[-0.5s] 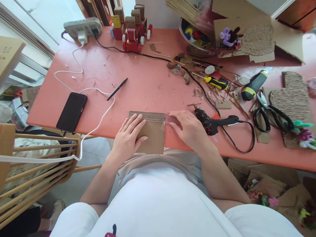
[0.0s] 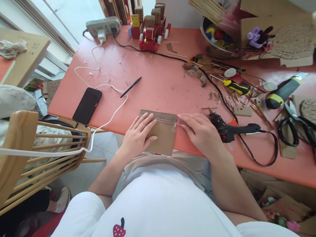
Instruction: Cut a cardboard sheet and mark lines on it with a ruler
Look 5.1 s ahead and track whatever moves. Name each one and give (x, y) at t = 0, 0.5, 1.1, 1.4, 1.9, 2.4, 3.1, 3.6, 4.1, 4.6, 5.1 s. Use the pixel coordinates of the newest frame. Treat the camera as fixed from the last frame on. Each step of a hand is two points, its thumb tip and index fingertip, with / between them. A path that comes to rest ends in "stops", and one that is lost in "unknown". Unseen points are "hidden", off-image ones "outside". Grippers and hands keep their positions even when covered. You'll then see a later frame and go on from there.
square brown cardboard sheet: (158, 133) (158, 133) (157, 121) (160, 124) (163, 134) stops
clear plastic ruler: (165, 118) (165, 118) (189, 107) (179, 116) (173, 122) stops
left hand: (151, 134)/(156, 120) (151, 135)/(155, 121) (164, 141)/(161, 123) (155, 122)/(153, 109) (151, 133)/(145, 119) (149, 135)/(152, 120) stops
right hand: (182, 123)/(171, 118) (182, 123)/(172, 118) (199, 127)/(200, 120) (191, 132)/(190, 128) (188, 127)/(181, 126) (187, 128)/(177, 126) (186, 128)/(174, 128) (186, 129)/(175, 128) (186, 128)/(180, 123) (186, 129)/(180, 125) (186, 129)/(181, 126)

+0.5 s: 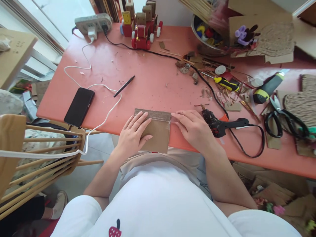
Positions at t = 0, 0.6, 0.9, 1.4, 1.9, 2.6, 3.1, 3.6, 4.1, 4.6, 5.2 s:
square brown cardboard sheet: (154, 131) (153, 119) (156, 123) (159, 132) (158, 133) (158, 134) (158, 133) (157, 134) (157, 134) (157, 134) (153, 132)
clear plastic ruler: (160, 117) (182, 105) (174, 114) (168, 120) stops
left hand: (147, 134)/(151, 119) (160, 139)/(156, 121) (151, 121)/(148, 107) (147, 132)/(140, 118) (145, 134)/(147, 119) (144, 135)/(149, 119) (145, 134)/(149, 119) (144, 134)/(149, 118) (144, 134)/(148, 118) (144, 134)/(148, 119) (139, 144)/(131, 147)
right hand: (176, 120)/(167, 116) (193, 124)/(193, 117) (185, 129)/(184, 125) (182, 124)/(175, 124) (181, 125)/(172, 124) (181, 126)/(169, 126) (181, 126)/(170, 126) (181, 126)/(175, 121) (181, 127)/(175, 123) (181, 126)/(176, 124) (180, 126)/(175, 125)

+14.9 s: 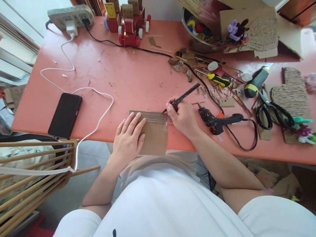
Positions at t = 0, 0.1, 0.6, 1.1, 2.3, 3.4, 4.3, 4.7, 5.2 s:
square brown cardboard sheet: (150, 134) (150, 134) (149, 134) (149, 133) (140, 126) (131, 135) stops
black pen: (182, 98) (182, 98) (183, 98) (186, 100) (195, 133) (164, 118) (168, 117) stops
clear plastic ruler: (156, 118) (156, 118) (156, 118) (157, 117) (164, 115) (156, 112) (162, 112) stops
left hand: (140, 133)/(146, 118) (140, 133)/(146, 118) (140, 133)/(147, 117) (139, 133)/(146, 118) (133, 141)/(141, 133) (137, 140)/(131, 119) (134, 132)/(137, 119) (135, 133)/(137, 120) (137, 134)/(138, 120)
right hand: (163, 104)/(166, 109) (163, 104)/(166, 109) (163, 103)/(167, 109) (166, 101)/(166, 105) (178, 125)/(185, 130) (160, 115)/(153, 117) (168, 114)/(157, 118) stops

